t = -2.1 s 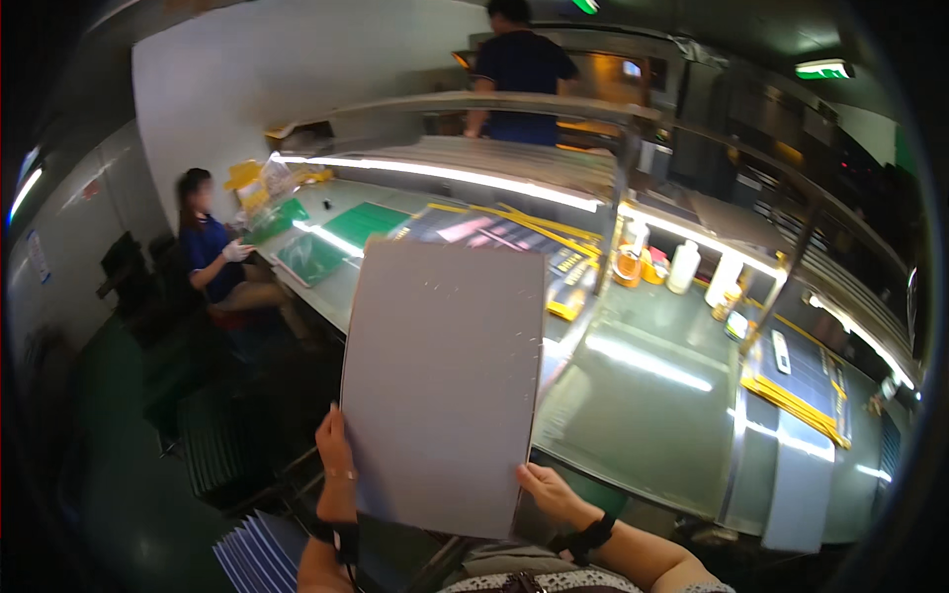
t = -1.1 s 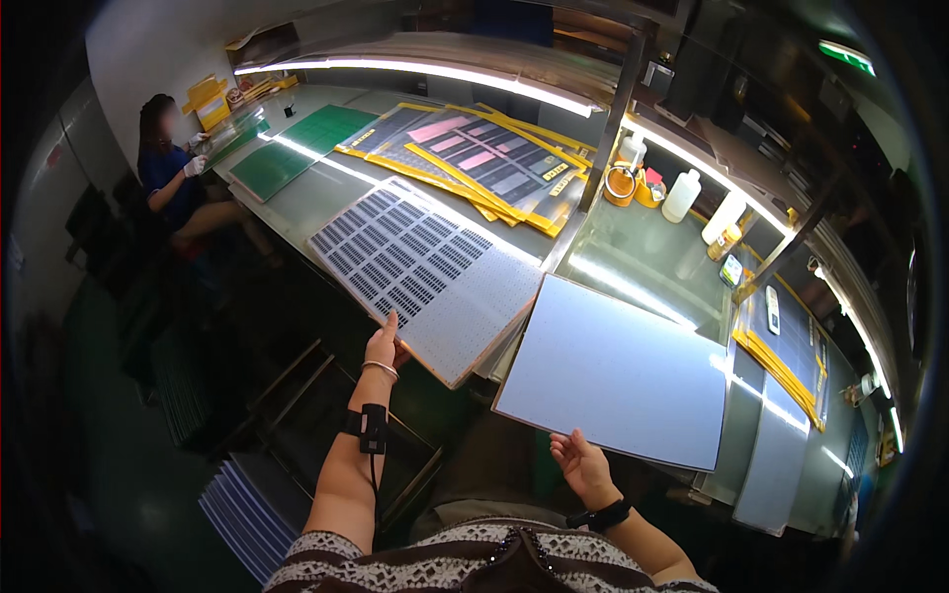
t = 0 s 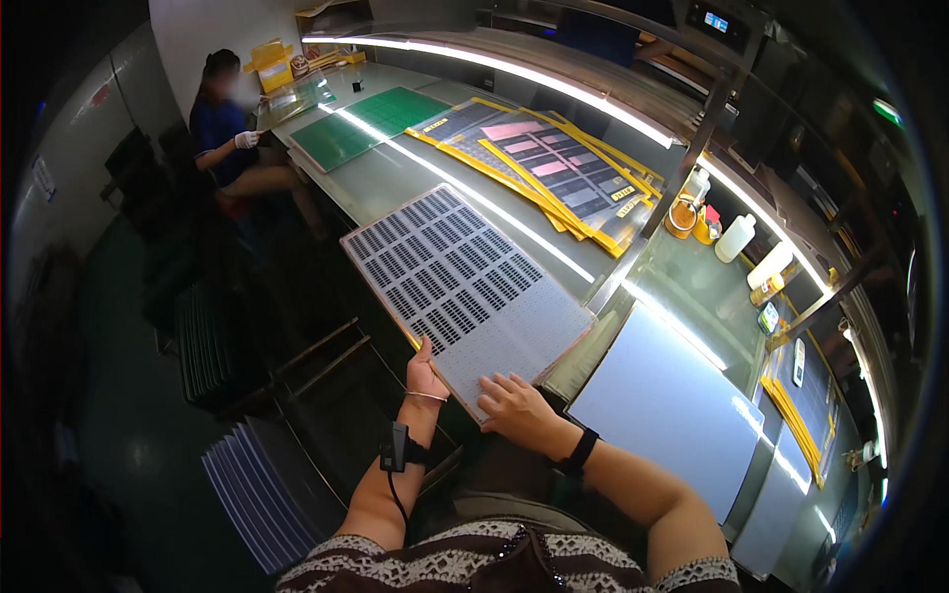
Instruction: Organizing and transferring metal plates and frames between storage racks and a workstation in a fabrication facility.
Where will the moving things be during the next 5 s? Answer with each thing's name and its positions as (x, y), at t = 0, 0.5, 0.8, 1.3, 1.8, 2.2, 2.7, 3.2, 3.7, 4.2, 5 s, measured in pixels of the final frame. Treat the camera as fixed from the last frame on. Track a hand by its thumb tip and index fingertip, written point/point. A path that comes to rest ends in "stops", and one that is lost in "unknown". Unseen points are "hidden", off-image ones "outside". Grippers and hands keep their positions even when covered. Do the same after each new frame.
pale blue copper-edged plate: (467, 299) (470, 297) (469, 300) (463, 298) (445, 303) (457, 289) stops
clear film with bold black pattern: (467, 296) (468, 293) (467, 296) (462, 280) (532, 161) (652, 411) (681, 438) (682, 437) (667, 432) stops
left hand: (424, 335)/(442, 326) (423, 338)/(441, 328) (425, 338)/(444, 329) (406, 332)/(433, 321) (413, 325)/(399, 325) (514, 290)/(529, 308) (591, 324)/(595, 321) (580, 317)/(585, 310) (602, 320)/(593, 320) (614, 322)/(621, 308) (613, 328)/(621, 311)
right hand: (488, 429)/(488, 401) (487, 430)/(485, 416) (482, 432)/(473, 413) (520, 354)/(514, 355) (772, 318)/(781, 316) (730, 500)/(734, 493) (712, 537)/(710, 541) (705, 539)/(706, 544) (706, 542)/(710, 546) (703, 545)/(707, 550) (745, 461)/(751, 438)

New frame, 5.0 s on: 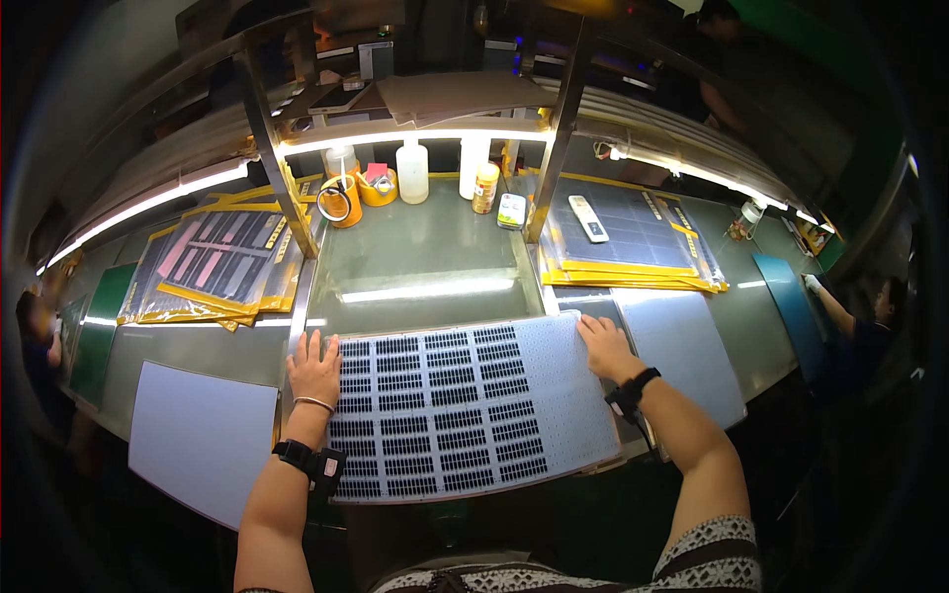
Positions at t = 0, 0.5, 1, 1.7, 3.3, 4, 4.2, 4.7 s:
pale blue copper-edged plate: (472, 409) (472, 409) (467, 417) (431, 427) (446, 424) stops
pale blue copper-edged plate: (200, 439) (200, 439) (200, 439) (200, 439) (190, 451) (190, 460) (165, 543) outside
clear film with bold black pattern: (469, 409) (470, 409) (463, 418) (424, 430) hidden hidden hidden hidden
clear film with fine gray pattern: hidden hidden hidden hidden (171, 470) (104, 340) (183, 361) (374, 384)
left hand: (339, 360)/(334, 339) (352, 365)/(327, 337) (344, 382)/(312, 357) (266, 465)/(280, 481) (164, 528)/(164, 480) (212, 535)/(214, 524) outside outside
right hand: (594, 348)/(580, 325) (582, 331)/(575, 312) (627, 474)/(615, 450) (631, 420)/(625, 414) (252, 523)/(228, 527) (209, 269)/(200, 253) unknown

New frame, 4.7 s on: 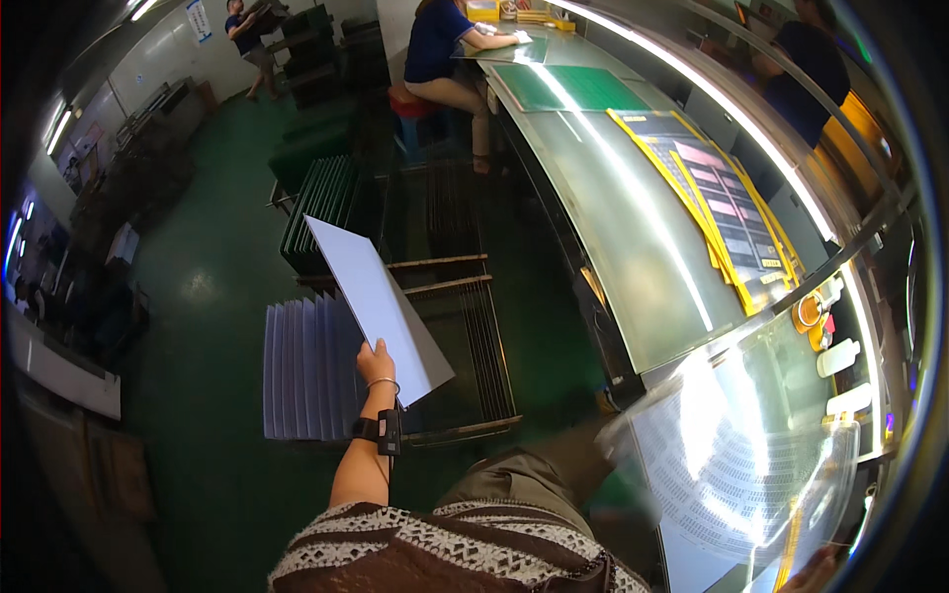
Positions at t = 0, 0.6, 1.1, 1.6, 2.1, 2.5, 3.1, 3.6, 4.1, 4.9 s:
pale blue copper-edged plate: (378, 308) (436, 340) (446, 345) (452, 337) (469, 345) hidden hidden hidden hidden hidden
clear film with fine gray pattern: (727, 412) (699, 511) (702, 514) (697, 516) (673, 511) (668, 491) (696, 493) (701, 493) (700, 493) (707, 483)
left hand: (380, 338)/(375, 340) (437, 383)/(431, 379) (448, 388)/(443, 381) (457, 381)/(453, 373) (481, 378)/(459, 364) (588, 447)/(582, 460) (625, 400)/(626, 398) (616, 401)/(619, 395) (614, 402)/(619, 394) (629, 406)/(638, 398)

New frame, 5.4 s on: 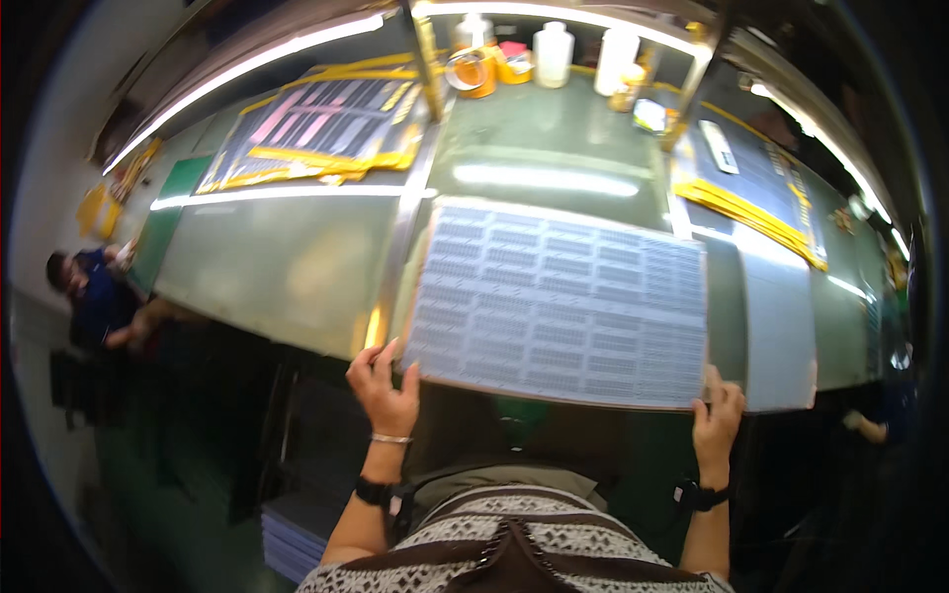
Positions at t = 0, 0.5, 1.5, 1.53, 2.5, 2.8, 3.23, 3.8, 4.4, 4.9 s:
pale blue copper-edged plate: (560, 308) (560, 308) (560, 308) (560, 308) outside outside hidden hidden hidden hidden
pale blue copper-edged plate: (331, 494) (331, 494) (331, 494) (331, 494) (331, 494) (331, 494) (331, 494) (331, 494) (321, 488) (311, 492)
left hand: (411, 369)/(392, 345) (408, 368)/(413, 347) (483, 259)/(458, 228) (494, 282)/(476, 249) (452, 301)/(439, 261) (391, 327)/(359, 298) (385, 329)/(357, 306) (403, 521)/(399, 520) (355, 492)/(358, 501) (347, 495)/(352, 497)
right hand: (704, 397)/(712, 374) (692, 274)/(687, 248) (697, 424)/(694, 408) (697, 419)/(692, 407) outside outside (425, 385)/(414, 375) (553, 401)/(542, 380) (521, 412)/(522, 390) (509, 419)/(513, 399)

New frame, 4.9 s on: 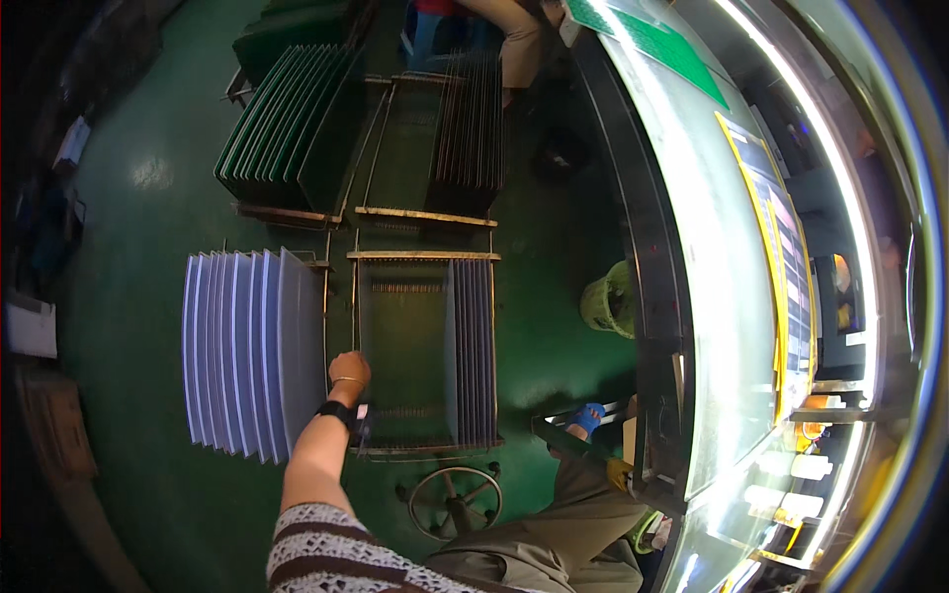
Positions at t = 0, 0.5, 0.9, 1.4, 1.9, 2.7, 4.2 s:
pale blue copper-edged plate: (363, 334) (510, 423) (745, 471) (756, 475) (814, 454) (722, 583) (694, 552)
left hand: (359, 358)/(357, 363) (390, 385)/(347, 413) (590, 530)/(545, 543) (642, 498)/(610, 511) (764, 468)/(772, 450) outside outside
right hand: (625, 588)/(629, 575) (617, 573)/(610, 555) (617, 576)/(613, 555) (654, 582)/(675, 563) (684, 571)/(701, 557) outside outside

